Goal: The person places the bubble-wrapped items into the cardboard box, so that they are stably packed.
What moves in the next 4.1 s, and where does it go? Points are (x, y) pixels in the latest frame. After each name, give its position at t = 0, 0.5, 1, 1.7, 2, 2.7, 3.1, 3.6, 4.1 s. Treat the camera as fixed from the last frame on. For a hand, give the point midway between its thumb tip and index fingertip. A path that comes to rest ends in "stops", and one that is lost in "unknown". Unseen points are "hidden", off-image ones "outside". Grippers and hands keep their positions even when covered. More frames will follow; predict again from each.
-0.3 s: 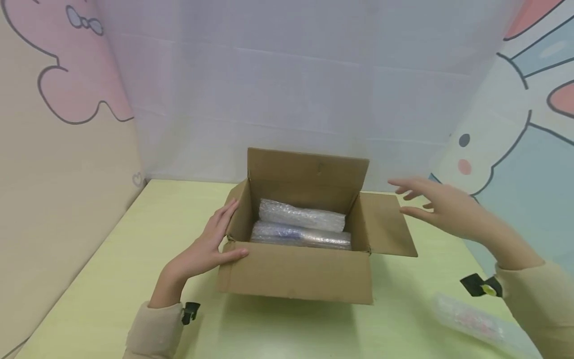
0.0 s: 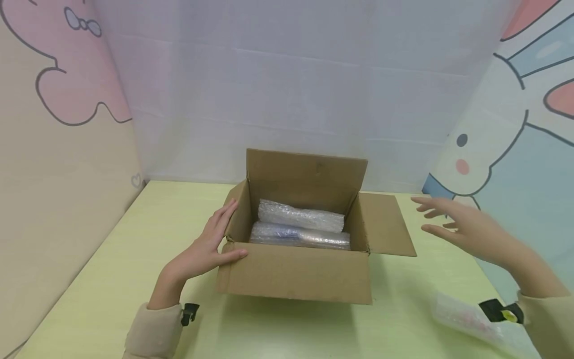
bubble-wrapped item with pink-red markings: (478, 323) (478, 323) (478, 323) (478, 323) (475, 321) (477, 316) (483, 289) (483, 240) (432, 207)
right hand: (415, 214) (432, 252) (444, 282) (460, 308) (462, 312) (466, 313) (472, 289) (474, 241) (438, 212)

